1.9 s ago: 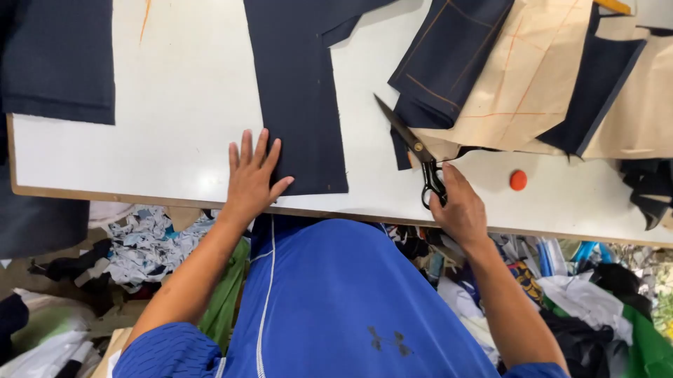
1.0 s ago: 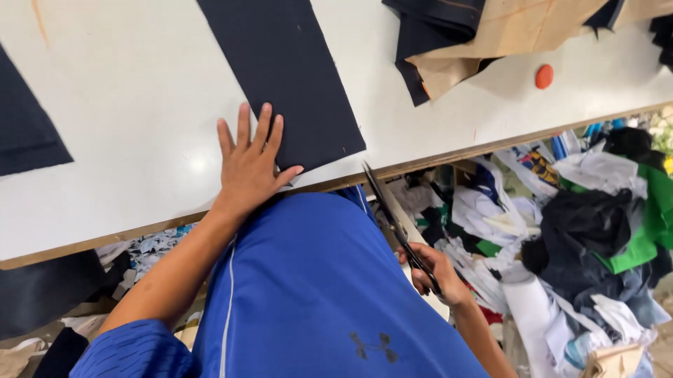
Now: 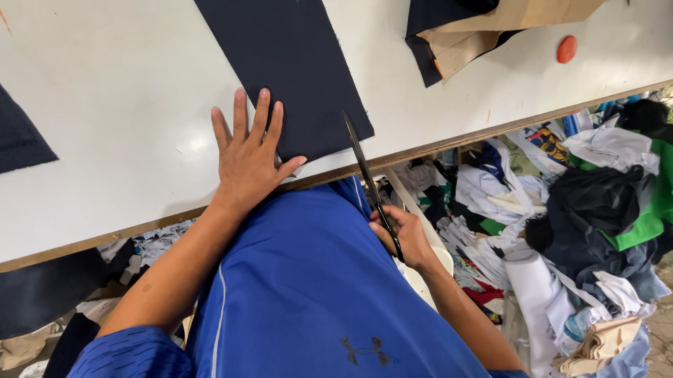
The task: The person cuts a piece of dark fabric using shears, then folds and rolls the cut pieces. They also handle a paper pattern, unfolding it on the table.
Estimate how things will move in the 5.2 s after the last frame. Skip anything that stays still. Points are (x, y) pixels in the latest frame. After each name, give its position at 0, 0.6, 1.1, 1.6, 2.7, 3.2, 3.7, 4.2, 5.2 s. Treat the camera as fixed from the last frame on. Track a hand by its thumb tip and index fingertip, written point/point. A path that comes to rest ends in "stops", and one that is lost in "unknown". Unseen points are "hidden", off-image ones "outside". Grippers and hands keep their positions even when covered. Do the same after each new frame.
black tailor's shears: (370, 183) (361, 154) (356, 135) (345, 106) (335, 81) (321, 52) (305, 11) outside outside
left hand: (308, 157)/(281, 102) (306, 159)/(281, 103) (305, 158)/(280, 103) (302, 162)/(278, 105) (313, 111)/(319, 95) (314, 113)/(315, 101) (310, 112)/(316, 92) (310, 111)/(317, 91) (309, 115)/(316, 99)
right hand: (370, 225)/(372, 218) (360, 200)/(362, 192) (354, 181)/(359, 177) (339, 154)/(347, 153) (333, 133)/(339, 130) (315, 103)/(327, 98) (302, 73)/(313, 71) (297, 54)/(307, 65) outside

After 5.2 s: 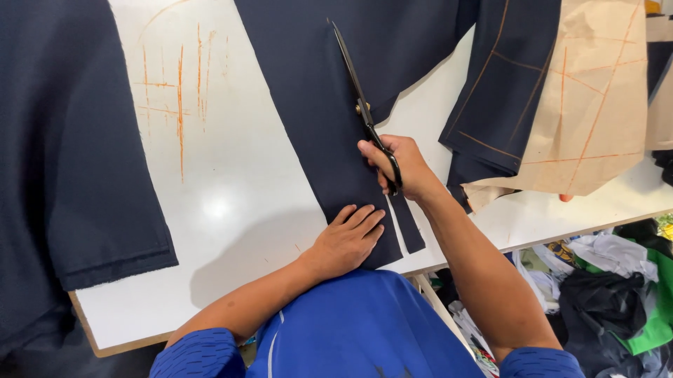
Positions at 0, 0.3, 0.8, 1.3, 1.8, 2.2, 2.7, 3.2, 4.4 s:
black tailor's shears: (363, 108) (359, 91) (347, 64) (338, 34) outside outside outside outside outside
right hand: (357, 141)/(367, 160) (354, 123)/(362, 144) (343, 92)/(347, 115) (334, 62)/(337, 89) (324, 25)/(333, 61) (311, 14)/(327, 46) outside/(311, 15) outside outside

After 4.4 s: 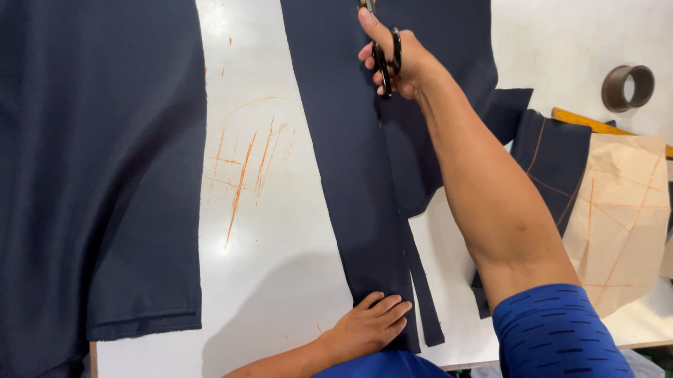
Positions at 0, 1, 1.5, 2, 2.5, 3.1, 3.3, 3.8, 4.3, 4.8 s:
black tailor's shears: (368, 8) (465, 287) (456, 260) (463, 264) stops
long navy fabric strip: (352, 163) (352, 163) (341, 190) (346, 198) (317, 215) (307, 359) (279, 372) (248, 292) (256, 304) (285, 312)
left hand: (398, 322)/(401, 319) (374, 319)/(373, 306) (382, 345)/(384, 339) (338, 333)/(336, 319) outside outside outside (350, 310)/(354, 290) (374, 318)/(376, 299) (379, 311)/(392, 295)
right hand: (360, 10)/(361, 58) (452, 316)/(479, 291) (446, 306)/(461, 272) (407, 352)/(404, 345) outside (341, 352)/(331, 325) (338, 310)/(346, 276) (405, 295)/(422, 288) (396, 306)/(399, 303) (455, 314)/(466, 298)

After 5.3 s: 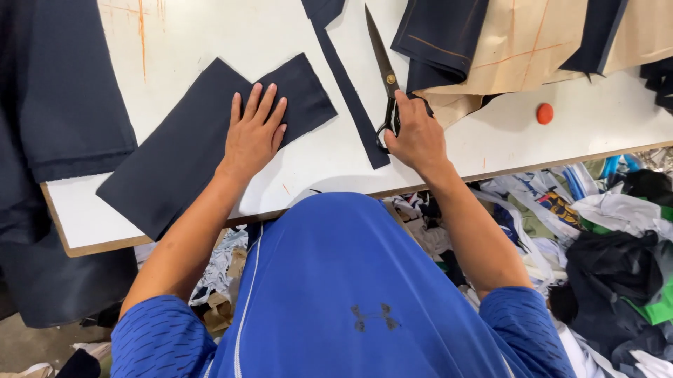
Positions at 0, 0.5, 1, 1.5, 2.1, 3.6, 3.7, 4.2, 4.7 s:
black tailor's shears: (390, 80) (354, 201) (338, 187) (333, 174) (327, 155) (349, 190) (347, 187) (342, 168) (373, 137)
long navy fabric strip: (195, 147) (193, 131) stops
left hand: (284, 124)/(286, 100) (284, 123)/(287, 100) (295, 142)/(301, 120) (295, 145)/(301, 122) (295, 146)/(301, 123) (314, 143)/(311, 113) (314, 144)/(312, 114) (314, 145)/(311, 113) (294, 143)/(281, 111)
right hand: (389, 134)/(399, 92) (371, 248)/(371, 202) (336, 227)/(349, 192) (328, 214)/(341, 179) (320, 193)/(336, 162) (342, 223)/(347, 215) (340, 224)/(347, 213) (331, 204)/(340, 194) (356, 175)/(376, 170)

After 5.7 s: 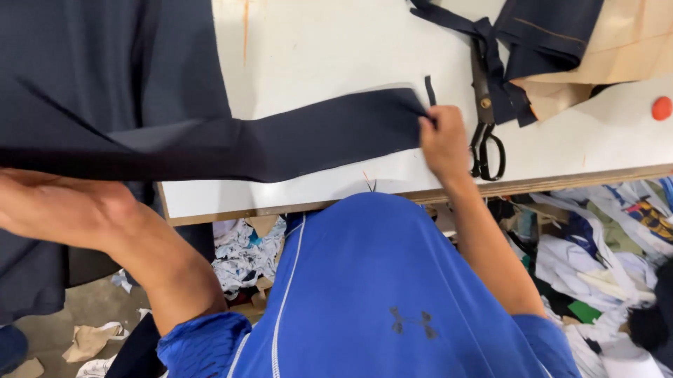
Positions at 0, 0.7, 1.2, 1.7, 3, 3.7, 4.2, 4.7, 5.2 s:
long navy fabric strip: (231, 149) (313, 147) (315, 148) (226, 147) (358, 149) (406, 162) (327, 140) (338, 122) (335, 123)
round orange tailor's chalk: (661, 108) (661, 108) (661, 108) (661, 108) (661, 108) (661, 108) (661, 108) (636, 133) (402, 119)
left hand: outside (126, 160)/(134, 160) (131, 162)/(137, 176) unknown
right hand: (425, 122)/(430, 117) (495, 153)/(504, 145) (496, 155)/(512, 147) (429, 145)/(434, 136) (464, 127)/(461, 116) (533, 134)/(519, 132) (624, 111)/(634, 89) (635, 134)/(644, 120) (411, 121)/(406, 115)

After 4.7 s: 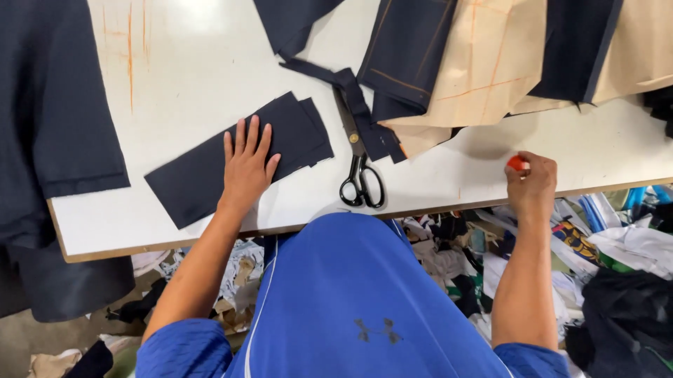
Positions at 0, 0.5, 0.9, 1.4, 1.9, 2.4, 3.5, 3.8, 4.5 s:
long navy fabric strip: (231, 161) (228, 161) (226, 166) (233, 164) (207, 168) (234, 163) (282, 151) stops
round orange tailor's chalk: (516, 165) (284, 159) (277, 156) (334, 163) (324, 196) (326, 193) (317, 142) (294, 136) (297, 159)
left hand: (278, 156)/(269, 127) (286, 173)/(272, 128) (287, 174)/(271, 127) (295, 169)/(288, 164) (125, 113)/(125, 117) (198, 112)/(199, 112) (259, 121)/(261, 128) (286, 149)/(268, 130) (290, 148)/(288, 122)
right hand: (512, 167)/(520, 154) (291, 161)/(286, 156) (285, 155)/(280, 153) (331, 167)/(325, 152) (323, 195)/(315, 176) (325, 194)/(317, 175) (317, 146)/(315, 130) (295, 141)/(292, 133) (306, 155)/(300, 156)

